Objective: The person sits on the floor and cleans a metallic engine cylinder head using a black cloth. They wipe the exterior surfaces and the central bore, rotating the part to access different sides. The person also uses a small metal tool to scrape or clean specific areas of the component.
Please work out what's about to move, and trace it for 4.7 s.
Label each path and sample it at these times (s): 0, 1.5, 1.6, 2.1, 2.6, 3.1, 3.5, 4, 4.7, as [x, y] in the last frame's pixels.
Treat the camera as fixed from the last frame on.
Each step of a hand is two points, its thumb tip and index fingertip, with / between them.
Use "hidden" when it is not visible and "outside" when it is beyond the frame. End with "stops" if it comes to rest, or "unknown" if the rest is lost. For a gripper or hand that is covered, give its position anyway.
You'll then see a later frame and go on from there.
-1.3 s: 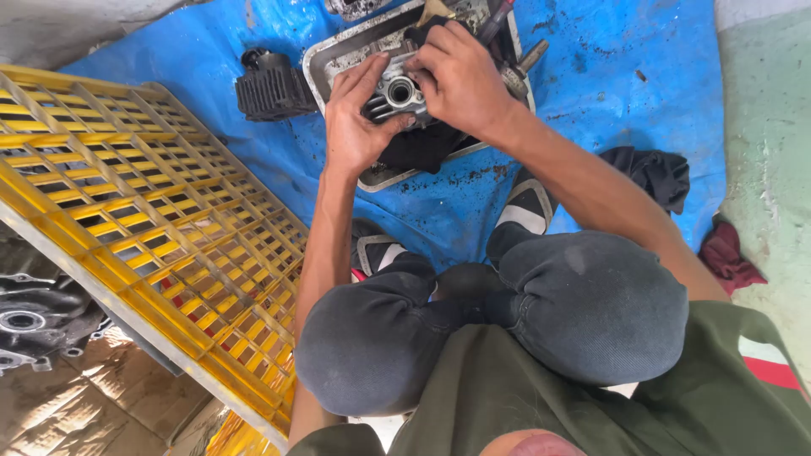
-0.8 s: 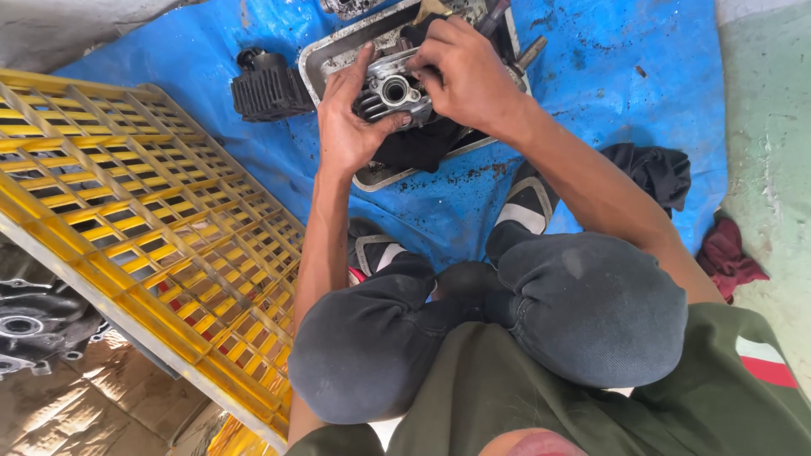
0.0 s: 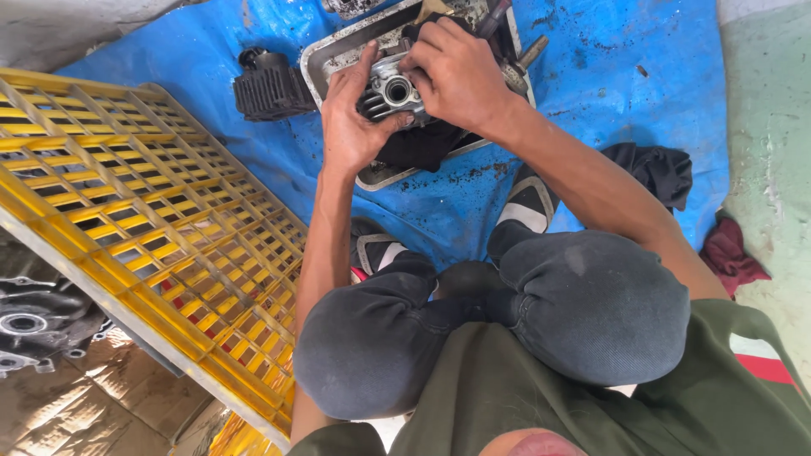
right hand: [412, 76]/[413, 70] [406, 73]/[411, 66] [415, 78]/[418, 70] [414, 80]/[417, 72] [416, 74]/[419, 64] [425, 85]/[421, 74] [426, 76]/[413, 63] [417, 75]/[405, 69] [423, 39]/[419, 21]

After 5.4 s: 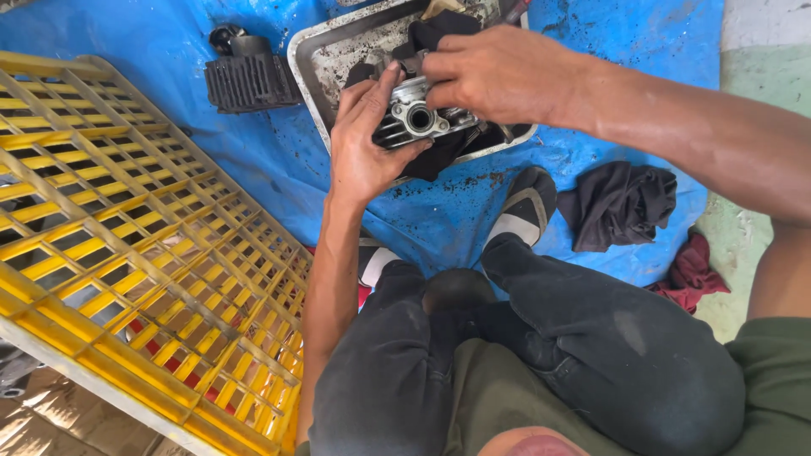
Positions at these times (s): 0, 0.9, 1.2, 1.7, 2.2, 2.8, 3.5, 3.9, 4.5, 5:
right hand: [460, 103]/[431, 103] [476, 105]/[448, 99] [490, 99]/[459, 91] [474, 106]/[446, 99] [473, 92]/[462, 85] [475, 107]/[434, 98] [467, 97]/[439, 87] [469, 103]/[441, 93] [473, 98]/[445, 94] [479, 101]/[450, 93]

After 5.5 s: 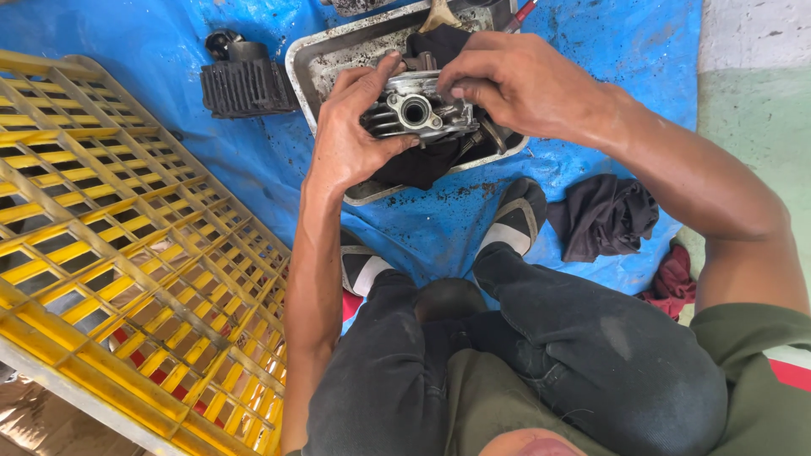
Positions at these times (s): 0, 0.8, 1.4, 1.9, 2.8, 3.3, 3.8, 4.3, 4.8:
left hand: [413, 150]/[397, 50] [411, 149]/[393, 50] [410, 148]/[393, 49] [410, 150]/[396, 52] [412, 150]/[396, 55] [411, 149]/[397, 54] [413, 148]/[397, 50] [411, 149]/[398, 59] [415, 152]/[409, 75]
right hand: [457, 96]/[442, 85] [458, 70]/[443, 72] [467, 96]/[434, 91] [462, 100]/[438, 91] [469, 100]/[439, 89] [465, 99]/[434, 90] [464, 95]/[432, 90] [472, 80]/[464, 67] [498, 95]/[463, 82]

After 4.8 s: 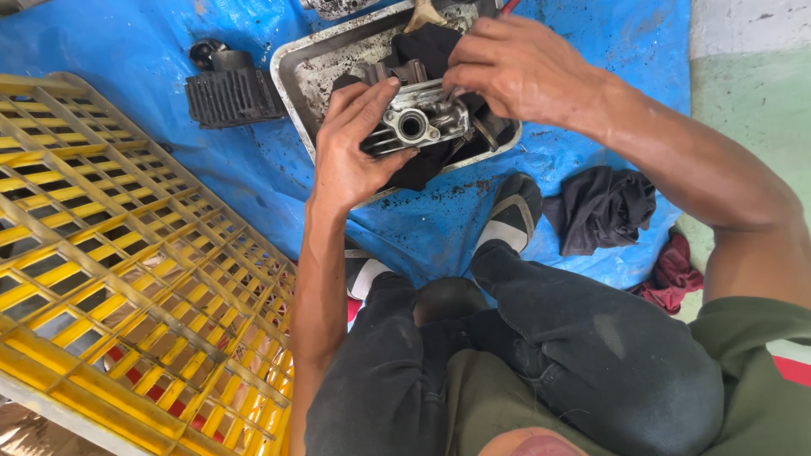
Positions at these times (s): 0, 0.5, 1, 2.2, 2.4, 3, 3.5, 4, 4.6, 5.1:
small dark gray scraping piece: hidden [454, 91] [447, 111] [442, 119] [444, 116] [443, 112] [439, 112] [441, 115] hidden hidden
left hand: [408, 157]/[396, 81] [405, 154]/[375, 105] [410, 165]/[407, 129] [414, 165]/[408, 132] [414, 164]/[408, 131] [413, 164]/[407, 130] [412, 164]/[406, 129] [414, 167]/[408, 130] [413, 162]/[399, 114] [414, 163]/[400, 113]
right hand: [488, 96]/[452, 85] [467, 81]/[456, 76] [454, 114]/[449, 102] [463, 120]/[446, 112] [464, 116]/[441, 107] [473, 110]/[445, 99] [469, 109]/[443, 101] [476, 112]/[443, 105] [459, 115]/[437, 111] [464, 116]/[435, 109]

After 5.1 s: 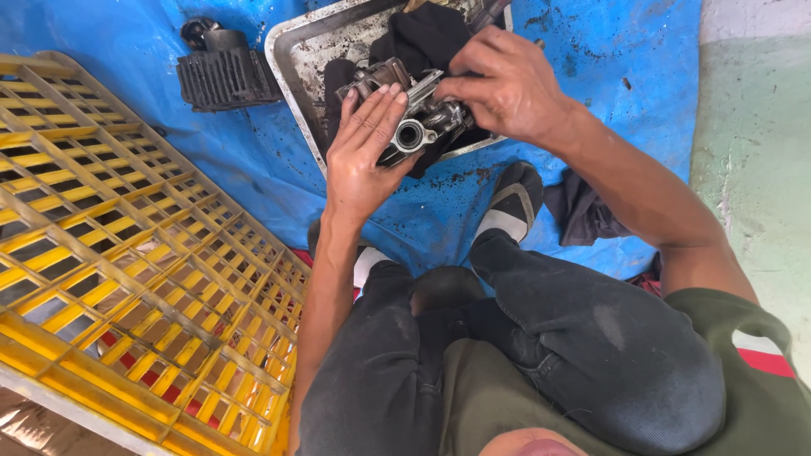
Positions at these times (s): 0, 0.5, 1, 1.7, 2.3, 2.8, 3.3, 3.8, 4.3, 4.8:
left hand: [419, 148]/[405, 95] [419, 150]/[407, 97] [418, 149]/[405, 94] [417, 146]/[403, 93] [418, 149]/[406, 94] [421, 147]/[406, 92] [420, 146]/[408, 89] [419, 146]/[401, 75] [420, 142]/[393, 67] [427, 140]/[410, 75]
right hand: [473, 97]/[442, 90] [472, 98]/[446, 90] [473, 100]/[443, 91] [463, 104]/[435, 99] [473, 99]/[446, 92] [469, 94]/[451, 86] [481, 100]/[459, 95] [470, 113]/[441, 92] [492, 83]/[475, 68] [461, 108]/[461, 93]

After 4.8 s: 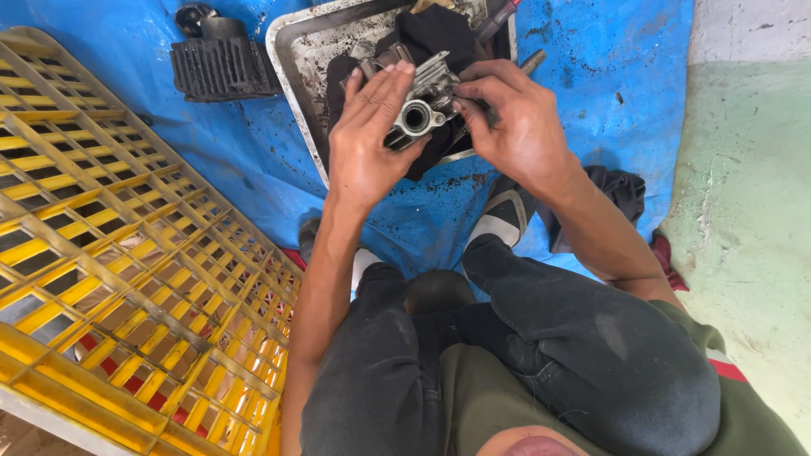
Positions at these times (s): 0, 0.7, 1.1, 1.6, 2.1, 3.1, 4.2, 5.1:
small dark gray scraping piece: [454, 96] [465, 90] [476, 87] [465, 87] [457, 121] hidden hidden hidden
right hand: [460, 104]/[461, 89] [468, 101]/[479, 93] [481, 85]/[487, 78] [468, 90]/[475, 83] [477, 129]/[464, 111] [476, 131]/[459, 110] [469, 129]/[455, 113] [465, 129]/[452, 116]

